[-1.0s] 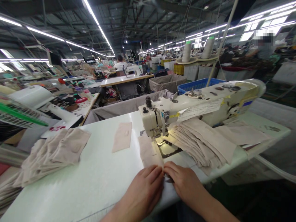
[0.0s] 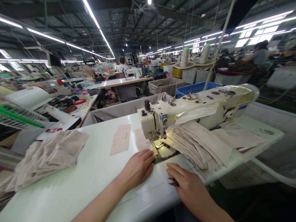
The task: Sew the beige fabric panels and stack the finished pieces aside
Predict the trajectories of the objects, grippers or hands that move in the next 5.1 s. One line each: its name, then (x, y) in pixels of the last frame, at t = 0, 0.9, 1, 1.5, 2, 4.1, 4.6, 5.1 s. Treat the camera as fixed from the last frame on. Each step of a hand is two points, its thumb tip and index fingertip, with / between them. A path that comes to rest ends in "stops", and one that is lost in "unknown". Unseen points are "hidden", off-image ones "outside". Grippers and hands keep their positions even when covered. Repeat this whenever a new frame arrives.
beige fabric panel: (145, 146) (140, 138) (140, 138) (136, 142) (137, 158) hidden (97, 157) (92, 146)
pink thread snips: (174, 182) (177, 184) (176, 185) hidden hidden hidden hidden (227, 142)
left hand: (153, 164)/(157, 159) (150, 152)/(154, 149) (150, 153)/(154, 149) (148, 161)/(149, 151) (134, 151)/(131, 152) unknown
right hand: (183, 186)/(166, 174) (186, 186)/(168, 176) (184, 186)/(167, 176) (175, 179)/(164, 174) (178, 181)/(165, 174) unknown

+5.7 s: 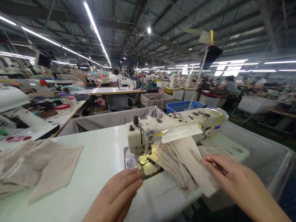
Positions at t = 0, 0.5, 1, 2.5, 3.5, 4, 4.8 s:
beige fabric panel: (198, 165) (160, 200) (159, 199) (137, 200) (136, 200) (136, 198) (134, 183)
pink thread snips: (218, 168) (199, 186) (193, 181) outside outside outside (153, 219)
left hand: (131, 196)/(143, 180) (149, 190)/(147, 195) (133, 194)/(131, 191) (134, 162)/(132, 166) (134, 162)/(133, 164) (133, 162)/(133, 161) outside/(148, 207)
right hand: (206, 166)/(203, 165) (182, 187)/(180, 184) (179, 177)/(179, 178) outside/(151, 221) outside outside (160, 219)/(146, 214)

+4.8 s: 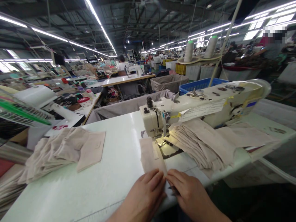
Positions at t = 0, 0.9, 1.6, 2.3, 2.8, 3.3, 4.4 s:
beige fabric panel: (153, 160) (148, 145) (143, 134) (141, 134) (128, 140) stops
beige fabric panel: hidden hidden (212, 136) (209, 140) (187, 157) (162, 176) (156, 174)
pink thread snips: (174, 189) (185, 174) hidden hidden hidden hidden hidden
left hand: (164, 193)/(168, 180) (157, 164)/(160, 158) (153, 148)/(156, 146) (152, 149)/(155, 143) (138, 158)/(143, 155) (154, 147)/(154, 151) (150, 144)/(150, 147)
right hand: (180, 189)/(166, 185) (190, 172)/(177, 165) (209, 153)/(203, 149) (212, 135)/(214, 139) unknown

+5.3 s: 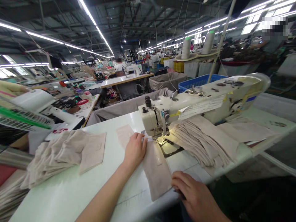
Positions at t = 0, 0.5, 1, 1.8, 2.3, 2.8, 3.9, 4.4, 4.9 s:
beige fabric panel: (126, 137) (114, 141) stops
beige fabric panel: (157, 169) (155, 164) (153, 158) (149, 147) (147, 140) (143, 135) (132, 137) (130, 139) (130, 139)
beige fabric panel: hidden hidden hidden hidden (218, 132) (216, 134) hidden (165, 172) (162, 177)
pink thread snips: hidden hidden hidden (184, 177) (217, 164) hidden hidden hidden (190, 194)
left hand: (144, 139)/(145, 138) (169, 203)/(175, 190) (164, 189)/(171, 178) (159, 169)/(165, 163) (156, 160)/(160, 155) (155, 152)/(158, 148) (144, 155)/(146, 145) (151, 146)/(152, 153) (151, 146)/(153, 149)
right hand: (187, 195)/(172, 191) (188, 196)/(169, 186) (181, 181)/(165, 176) (191, 176)/(172, 162) (217, 162)/(204, 148) (234, 141)/(226, 135) unknown

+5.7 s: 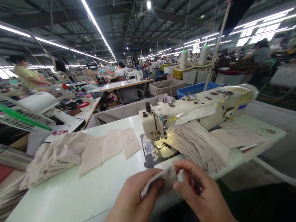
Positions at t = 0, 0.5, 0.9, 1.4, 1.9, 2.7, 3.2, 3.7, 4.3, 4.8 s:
beige fabric panel: (163, 181) (162, 186) (161, 187) (161, 189) (162, 190) (166, 199) (156, 180) (161, 181) (156, 176) (156, 176)
pink thread snips: (196, 183) (182, 173) (173, 200) (174, 199) (175, 200) (185, 182) (190, 186) (189, 192) (179, 198) (178, 198)
left hand: (163, 186)/(169, 182) (160, 169)/(159, 174) (158, 174)/(162, 168) (160, 177)/(162, 168) (160, 177)/(162, 170) (162, 169)/(158, 175) (143, 150)/(144, 153) (152, 150)/(151, 154) (150, 146)/(151, 150) (150, 146)/(150, 150)
right hand: (174, 179)/(173, 171) (168, 170)/(167, 167) (163, 178)/(161, 192) (164, 176)/(161, 186) (164, 176)/(162, 187) (174, 180)/(174, 183) (177, 189)/(177, 189) (176, 190)/(178, 195) (186, 200)/(172, 196) (186, 200)/(172, 197)

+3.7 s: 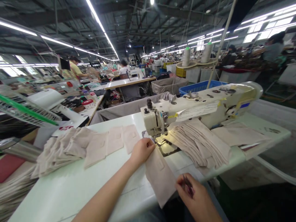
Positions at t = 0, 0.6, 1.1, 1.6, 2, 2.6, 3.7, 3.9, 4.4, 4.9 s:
beige fabric panel: (160, 175) (157, 170) (156, 171) (156, 169) (155, 167) (154, 159) (148, 143) (146, 139) (143, 134) (141, 134)
pink thread snips: (188, 186) (178, 192) (177, 192) (176, 192) (176, 192) (173, 185) (165, 166) (166, 165) (167, 167) (169, 169)
left hand: (153, 146)/(152, 150) (151, 142)/(152, 146) (151, 142)/(151, 146) (151, 141)/(151, 144) (134, 147)/(136, 146) (163, 187)/(168, 176) (156, 160)/(159, 155) (156, 155)/(159, 151) (153, 146)/(157, 144) (152, 147)/(155, 145)
right hand: (175, 184)/(178, 189) (184, 194)/(171, 190) (185, 194)/(172, 191) (183, 191)/(171, 189) (185, 193)/(169, 184) (182, 187)/(166, 179) (169, 162)/(160, 158) (172, 163)/(161, 159) (174, 165)/(162, 160) (178, 170)/(163, 161)

